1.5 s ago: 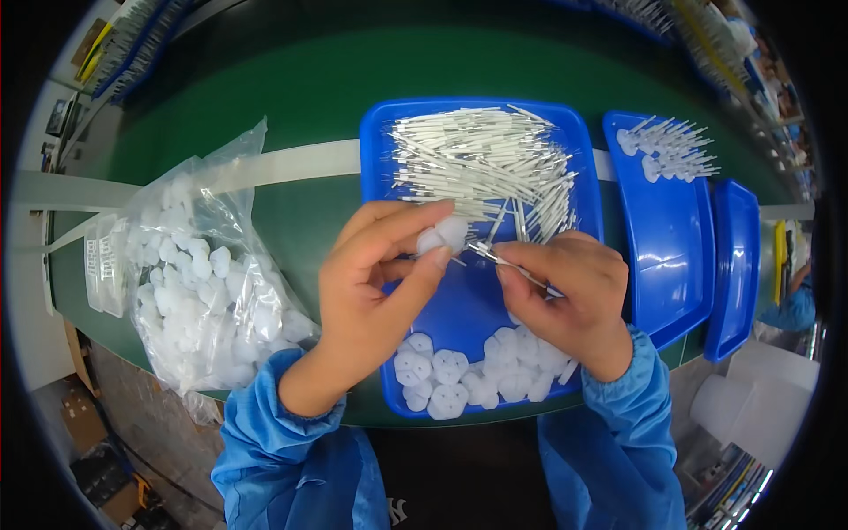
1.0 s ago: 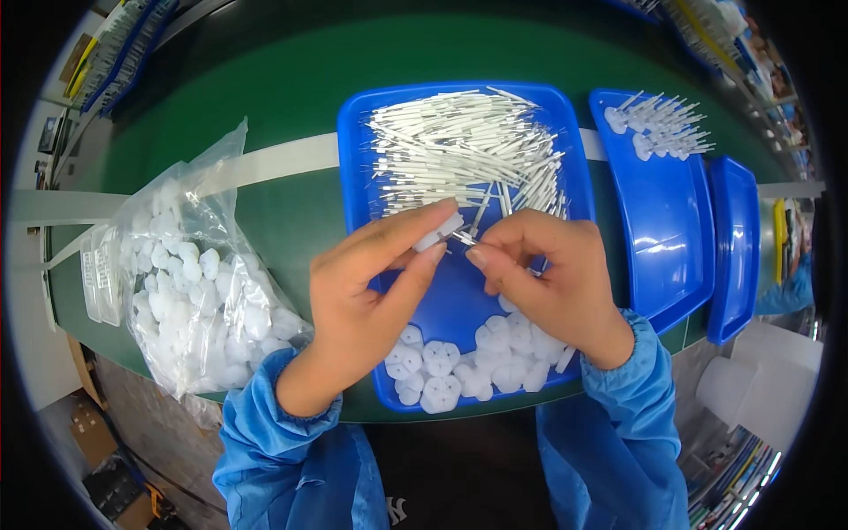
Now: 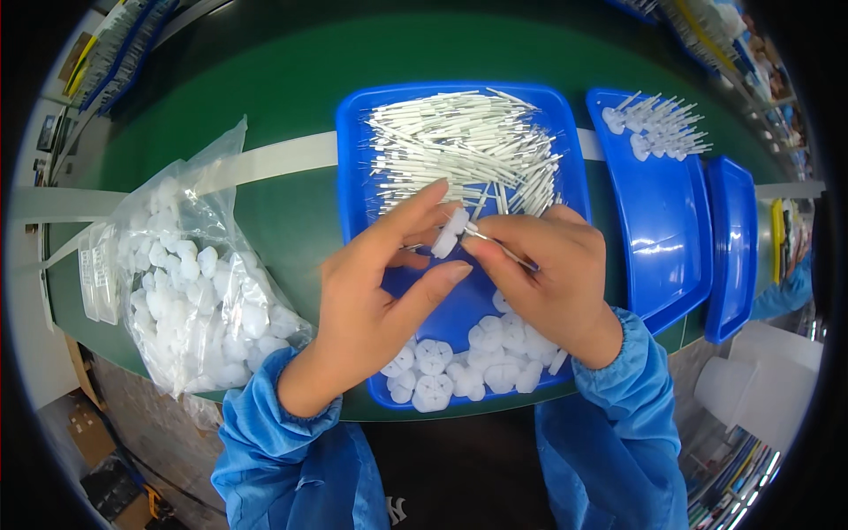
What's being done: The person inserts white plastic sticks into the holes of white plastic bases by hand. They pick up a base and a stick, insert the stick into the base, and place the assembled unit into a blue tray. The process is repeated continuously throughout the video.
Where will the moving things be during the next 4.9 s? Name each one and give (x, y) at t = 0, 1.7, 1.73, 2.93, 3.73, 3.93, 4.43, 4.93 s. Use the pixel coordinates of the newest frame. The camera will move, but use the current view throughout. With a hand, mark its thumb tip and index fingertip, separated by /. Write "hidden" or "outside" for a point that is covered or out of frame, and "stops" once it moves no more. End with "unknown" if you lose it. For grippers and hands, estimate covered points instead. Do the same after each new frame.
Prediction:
white plastic base: (449, 233) (434, 269) (435, 267) (414, 217) (436, 240) (437, 244) (453, 233) (463, 255)
white stick with metal tip: (498, 246) (443, 317) (446, 317) (449, 271) (465, 284) (461, 272) hidden hidden
white stick with metal tip: hidden hidden hidden (462, 235) (473, 243) (460, 238) (480, 241) hidden
left hand: (453, 268)/(447, 204) (448, 271)/(460, 235) (446, 267)/(459, 229) (415, 241)/(414, 188) (425, 256)/(444, 213) (424, 256)/(444, 211) (445, 264)/(439, 206) (442, 273)/(462, 231)
right hand: (471, 249)/(478, 237) (548, 285)/(557, 275) (545, 282)/(554, 273) (480, 250)/(479, 234) (464, 250)/(475, 243) (461, 248)/(471, 241) (473, 246)/(478, 223) (479, 249)/(487, 227)

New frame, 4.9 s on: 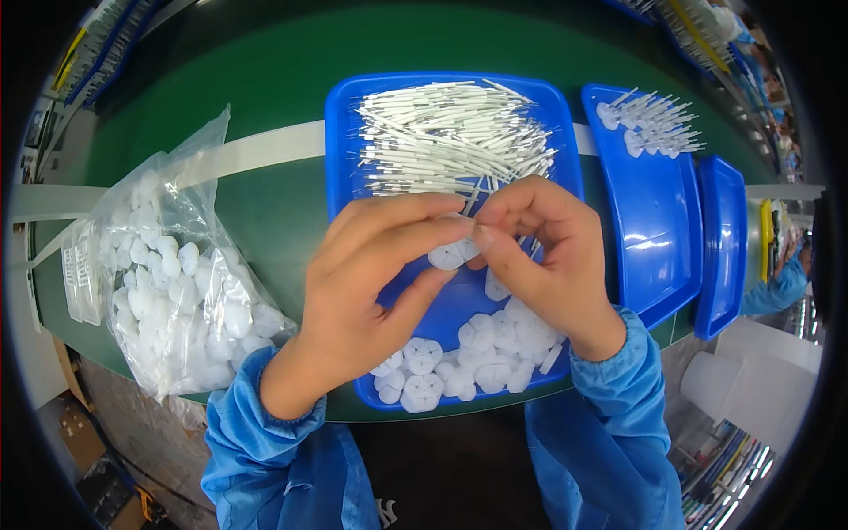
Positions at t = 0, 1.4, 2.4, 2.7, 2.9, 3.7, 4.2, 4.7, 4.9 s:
white plastic base: (453, 250) (394, 202) (426, 221) (425, 227) (430, 227) (451, 254) (454, 263) (450, 285) (462, 291)
white stick with metal tip: hidden (401, 260) (455, 271) (454, 274) (463, 271) hidden hidden hidden hidden
white stick with metal tip: hidden (429, 262) (465, 268) (461, 271) (473, 271) hidden hidden hidden hidden
white stick with metal tip: hidden (463, 230) (484, 234) (448, 225) (452, 223) hidden hidden hidden hidden
left hand: (432, 268)/(453, 225) (383, 236)/(404, 165) (406, 245)/(431, 198) (405, 254)/(429, 204) (423, 254)/(430, 201) (419, 281)/(460, 212) (409, 271)/(459, 207) (414, 291)/(452, 243) (428, 288)/(454, 257)
right hand: (471, 244)/(479, 221) (466, 246)/(459, 220) (454, 236)/(462, 222) (455, 235)/(462, 226) (455, 236)/(464, 226) (467, 252)/(467, 221) (468, 267)/(469, 245) (474, 289)/(476, 274) (478, 289)/(479, 275)

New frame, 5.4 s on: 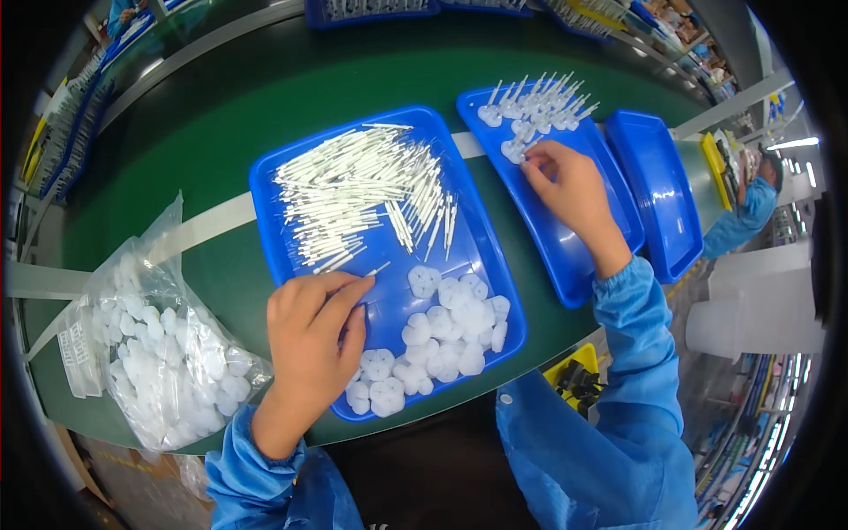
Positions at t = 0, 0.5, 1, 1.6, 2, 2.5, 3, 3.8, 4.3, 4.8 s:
white plastic base: (515, 151) (505, 136) stops
white plastic base: (424, 281) (424, 281) (406, 290) (323, 230) (318, 224) (320, 223) (323, 224) (325, 220) (322, 229) (316, 226)
white stick with metal tip: hidden hidden (460, 220) (381, 239) (370, 232) (370, 230) (363, 236) (362, 234) (363, 245) (380, 241)
left hand: (351, 312)/(364, 284) (351, 298)/(355, 257) (387, 294)/(399, 269) (330, 247)/(326, 204) (324, 244)/(319, 202) (322, 244)/(323, 208) (327, 244)/(321, 202) (324, 241)/(323, 201) (330, 241)/(324, 207) (317, 235)/(316, 203)
right hand: (531, 167)/(531, 159) (470, 243)/(465, 238) (454, 228)/(454, 215) (380, 246)/(366, 227) (378, 242)/(370, 226) (377, 242)/(372, 227) (376, 248)/(369, 234) (377, 245)/(372, 240) (373, 260)/(365, 236) (376, 251)/(370, 233)

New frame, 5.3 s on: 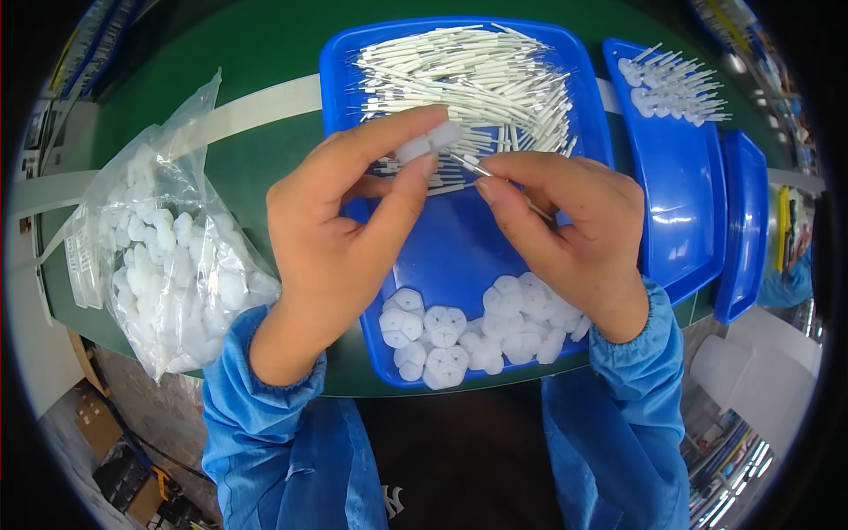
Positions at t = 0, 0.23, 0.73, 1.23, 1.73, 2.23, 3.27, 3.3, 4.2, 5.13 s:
white plastic base: (428, 143) (425, 141) (401, 169) (421, 143) (441, 148) (445, 171) (469, 183) (470, 183) (441, 162) (417, 145)
white stick with metal tip: (501, 183) (502, 183) (471, 190) (495, 173) (480, 169) (517, 188) hidden hidden (464, 230) (457, 218)
left hand: (418, 167)/(421, 112) (420, 161)/(420, 109) (425, 173)/(414, 136) (418, 163)/(421, 100) (424, 177)/(438, 117) (432, 191)/(456, 132) (452, 218)/(475, 136) (452, 219)/(478, 137) (438, 178)/(453, 118) (418, 167)/(423, 108)
right hand: (484, 192)/(493, 171) (487, 185)/(493, 165) (486, 207)/(485, 190) (491, 190)/(493, 163) (485, 190)/(492, 165) (482, 184)/(488, 168) (493, 196)/(496, 149) (494, 195)/(498, 149) (552, 204)/(545, 193) (486, 196)/(480, 166)

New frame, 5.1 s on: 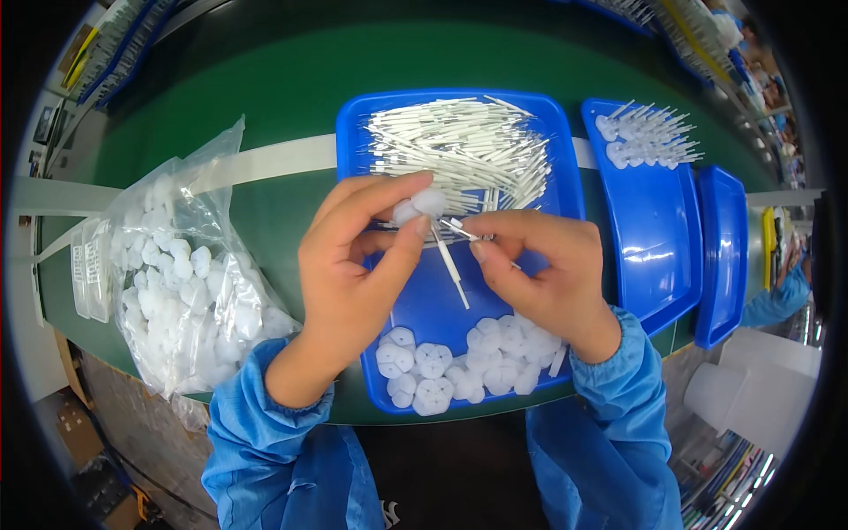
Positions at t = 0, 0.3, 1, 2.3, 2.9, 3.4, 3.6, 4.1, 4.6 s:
white plastic base: (420, 207) (420, 203) (441, 230) (457, 252) (410, 202) (410, 218) (426, 228) (417, 240) (417, 235)
white stick with metal tip: (450, 268) (454, 249) (463, 261) hidden (418, 258) (386, 266) (401, 267) (390, 292) (390, 289)
white stick with metal tip: (472, 237) (470, 227) (463, 229) hidden (436, 243) (413, 272) (427, 279) (418, 298) (417, 296)
white stick with metal tip: hidden hidden hidden hidden (535, 204) (457, 235) (467, 235) (494, 227) (484, 225)
left hand: (420, 225)/(425, 176) (418, 223)/(427, 177) (426, 249)/(444, 209) (462, 274)/(481, 225) (406, 225)/(422, 163) (401, 236)/(421, 181) (403, 243)/(438, 192) (414, 251)/(427, 210) (410, 251)/(424, 212)
right hand: (475, 249)/(470, 225) (480, 246)/(474, 220) (466, 239)/(475, 234) (488, 275)/(493, 245) (506, 231)/(516, 208) (458, 248)/(457, 224) (461, 250)/(462, 228) (471, 229)/(475, 212) (467, 234)/(466, 217)

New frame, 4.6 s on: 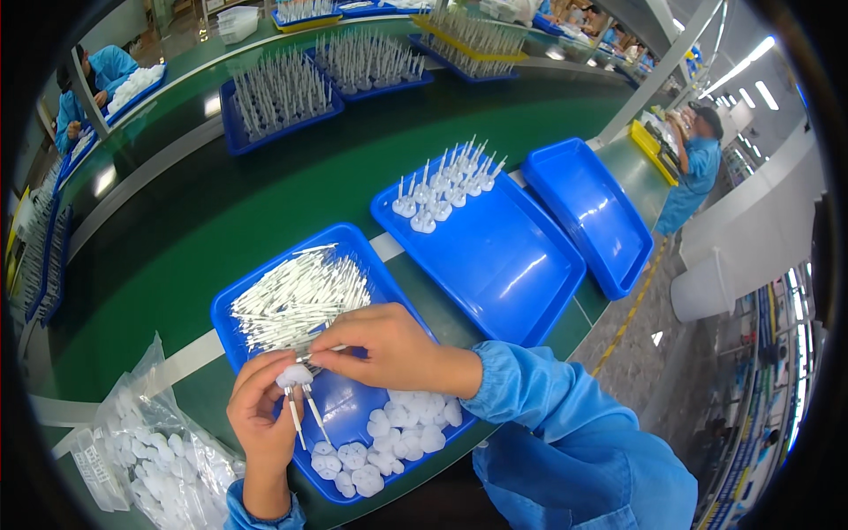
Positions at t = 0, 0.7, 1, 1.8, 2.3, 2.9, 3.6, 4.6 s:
white plastic base: (294, 376) (285, 374) (299, 363) (293, 355) (306, 360) (310, 364) (317, 370) (339, 396)
white stick with metal tip: (295, 419) (296, 415) (324, 404) (326, 385) (337, 389) (344, 385) hidden hidden
white stick with metal tip: (317, 416) (314, 408) (335, 396) (330, 378) (341, 386) (348, 381) hidden hidden
white stick with metal tip: (329, 350) (324, 368) (338, 365) (345, 357) (326, 356) (345, 358) hidden hidden
left hand: (297, 388)/(289, 359) (292, 385)/(277, 354) (303, 384)/(287, 346) (298, 380)/(286, 344) (305, 380)/(299, 345) (315, 384)/(303, 348) (336, 390)/(305, 348) (324, 417)/(300, 355)
right hand: (318, 362)/(314, 350) (320, 369)/(314, 356) (331, 372)/(323, 363) (334, 364)/(328, 353) (330, 369)/(336, 363) (328, 364)/(332, 357) (331, 366)/(327, 348) (371, 394)/(356, 385)

